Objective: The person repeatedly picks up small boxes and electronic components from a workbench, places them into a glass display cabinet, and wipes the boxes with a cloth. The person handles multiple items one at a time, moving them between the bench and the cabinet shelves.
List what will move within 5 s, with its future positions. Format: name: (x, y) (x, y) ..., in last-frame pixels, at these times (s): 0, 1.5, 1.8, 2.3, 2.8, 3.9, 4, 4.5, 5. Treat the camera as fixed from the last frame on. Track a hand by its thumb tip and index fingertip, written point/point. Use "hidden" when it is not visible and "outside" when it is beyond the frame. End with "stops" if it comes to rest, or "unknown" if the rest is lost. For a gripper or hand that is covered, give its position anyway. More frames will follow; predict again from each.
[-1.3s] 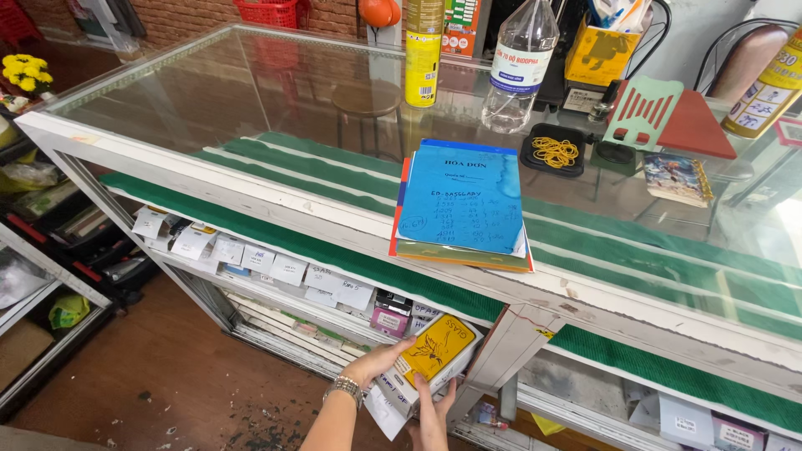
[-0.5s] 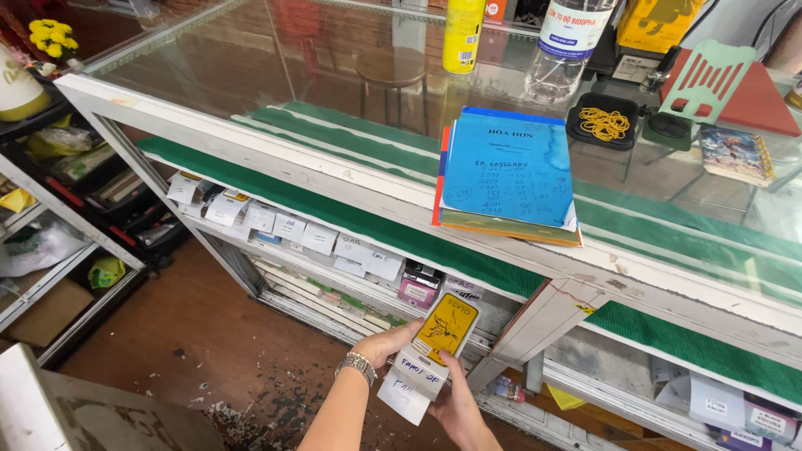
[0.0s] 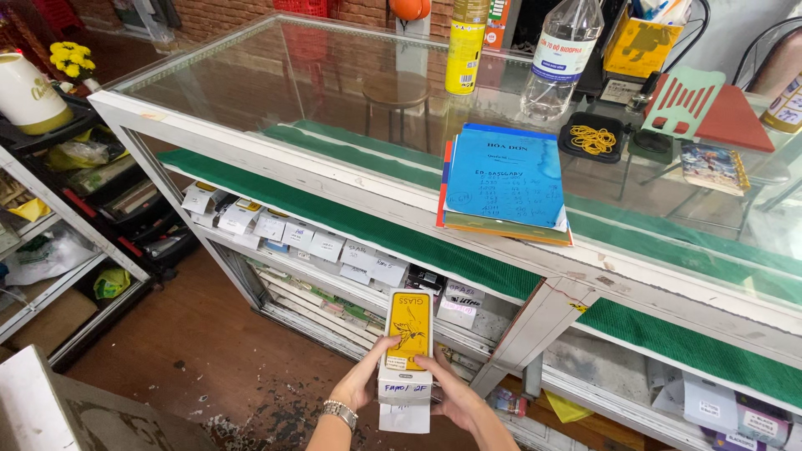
white box with yellow screen-protector picture: (409, 335) (410, 323) (408, 319) (423, 326) (454, 300) (469, 289) stops
white box with black lettering and paper label: (461, 298) (488, 301) (500, 307) (500, 307) (500, 307) (500, 307) (500, 307) (495, 307) (489, 301)
left hand: (395, 336)/(398, 337) (398, 328)/(407, 330) (395, 325)/(410, 333) (409, 329)/(418, 331) (433, 289)/(443, 301) (446, 307)/(444, 301) (454, 317)/(459, 317) (478, 312)/(481, 310) (458, 312)/(453, 307)
right hand: (419, 357)/(438, 349) (493, 313)/(490, 310) (466, 313)/(466, 304) (473, 308)/(464, 313) (468, 300)/(461, 302) (468, 319)/(478, 313) (484, 345)/(477, 340) (527, 313)/(520, 314) (530, 311)/(524, 309)

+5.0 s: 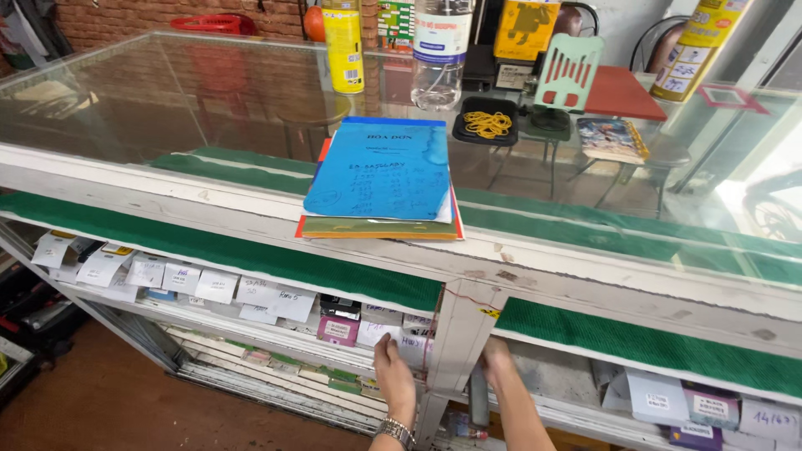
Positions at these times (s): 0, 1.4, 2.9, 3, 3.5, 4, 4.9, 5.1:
white box with black lettering and paper label: (417, 328) (439, 339) stops
clear plastic tub with remote and odds and ends: hidden (543, 364) outside outside outside hidden hidden hidden
left hand: (389, 344)/(386, 339) (506, 381)/(489, 369) outside outside outside outside (490, 424)/(460, 407) (489, 419)/(468, 400)
right hand: (473, 329)/(467, 327) (546, 355)/(550, 354) outside outside outside outside (496, 384)/(491, 379) (479, 375)/(489, 364)

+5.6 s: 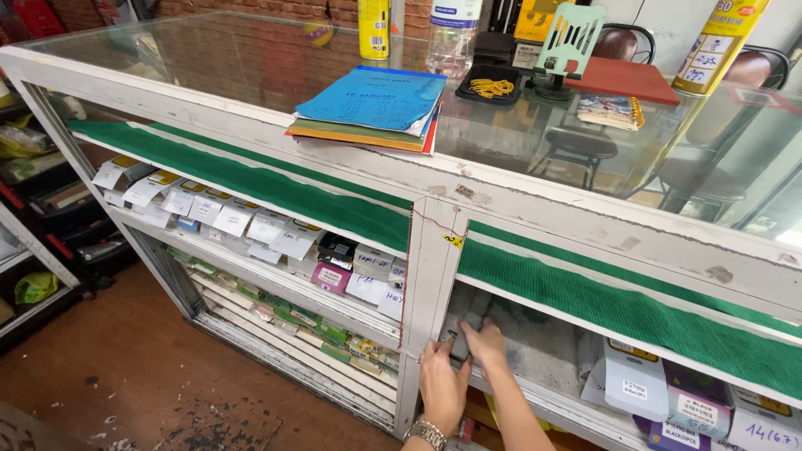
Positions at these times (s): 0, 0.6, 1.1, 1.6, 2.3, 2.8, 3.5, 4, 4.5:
clear plastic tub with remote and odds and ends: hidden hidden hidden hidden hidden outside outside outside (525, 421)
long gray bar: (466, 336) (450, 351) hidden hidden hidden hidden hidden hidden hidden
left hand: (465, 366)/(447, 343) (457, 361)/(451, 346) (446, 361)/(442, 363) (428, 389)/(419, 365) outside outside outside outside (453, 409)/(451, 396)
right hand: (462, 323)/(476, 326) (439, 305)/(455, 302) (447, 317)/(452, 305) (429, 366)/(438, 355) outside outside outside outside outside/(566, 438)

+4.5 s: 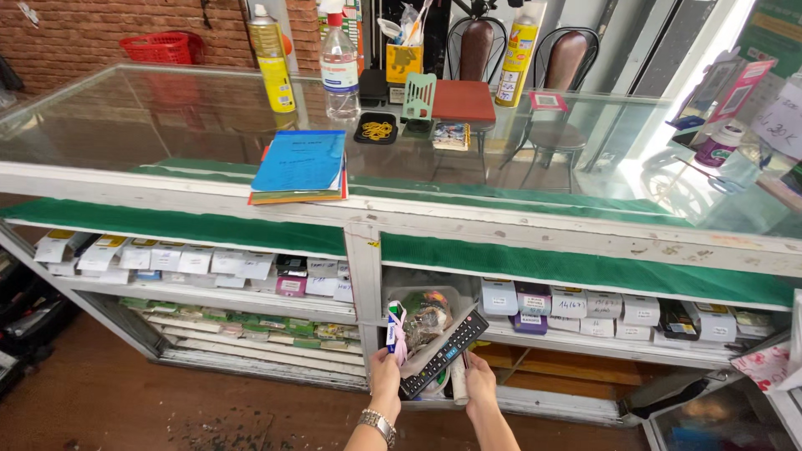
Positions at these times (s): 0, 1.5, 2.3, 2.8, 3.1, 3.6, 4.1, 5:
clear plastic tub with remote and odds and ends: (430, 345) (417, 290) (433, 284) stops
left hand: (393, 356)/(391, 349) (413, 307)/(413, 299) (183, 443)/(190, 427) outside outside unknown
right hand: (465, 369)/(464, 350) (443, 304)/(442, 299) (231, 406)/(223, 398) outside outside outside outside outside

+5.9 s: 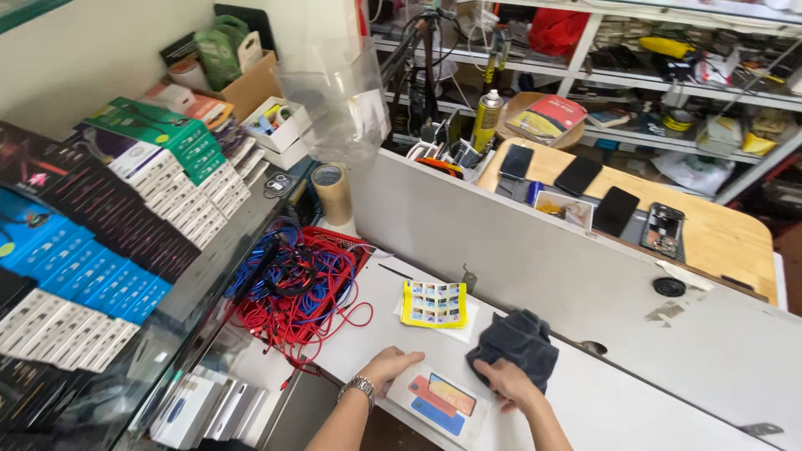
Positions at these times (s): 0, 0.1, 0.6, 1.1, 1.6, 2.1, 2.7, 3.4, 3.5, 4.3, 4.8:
white Redmi phone box: (440, 402) (436, 398) (484, 376) outside outside outside outside outside outside outside outside
left hand: (419, 358)/(403, 366) (418, 361)/(400, 360) (470, 329)/(463, 323) (780, 438)/(696, 399) outside outside outside outside outside outside (666, 448)/(650, 442)
right hand: (477, 365)/(489, 381) (467, 368)/(474, 383) (516, 376)/(517, 386) outside outside outside outside outside outside outside outside/(671, 450)

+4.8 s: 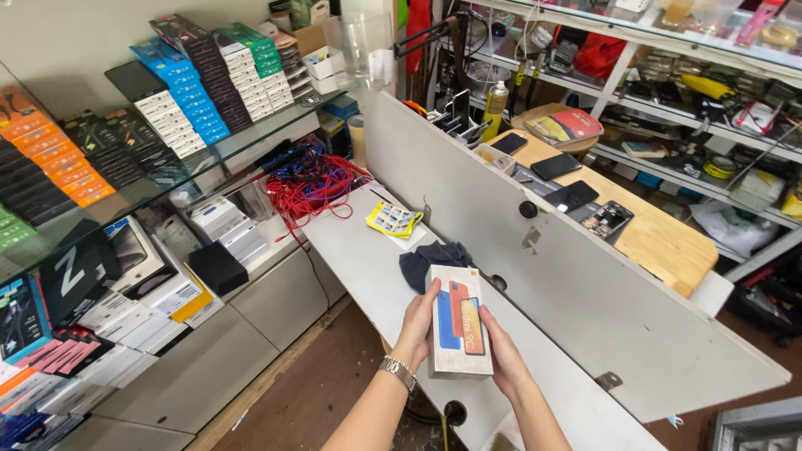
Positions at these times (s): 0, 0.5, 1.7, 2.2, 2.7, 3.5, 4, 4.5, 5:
white Redmi phone box: (459, 319) (400, 265) (411, 214) (428, 245) (460, 276) (487, 311) (497, 329) (491, 309) (491, 275)
dark gray cloth: (429, 261) (449, 284) (418, 210) (467, 214) (514, 234) (559, 311) (572, 345) (550, 320) (512, 294)
left hand: (436, 280)/(444, 295) (379, 232)/(390, 248) (410, 182)/(413, 197) (432, 208)/(433, 220) (479, 235)/(479, 246) (502, 273)/(501, 286) (505, 290)/(504, 301) (495, 269)/(498, 281) (489, 241)/(485, 255)
right hand: (485, 310)/(465, 315) (437, 263)/(454, 258) (398, 194)/(411, 190) (440, 203)/(454, 210) (490, 225)/(508, 230) (564, 265)/(583, 277) (573, 298)/(589, 312) (551, 279)/(572, 286) (489, 276)/(508, 280)

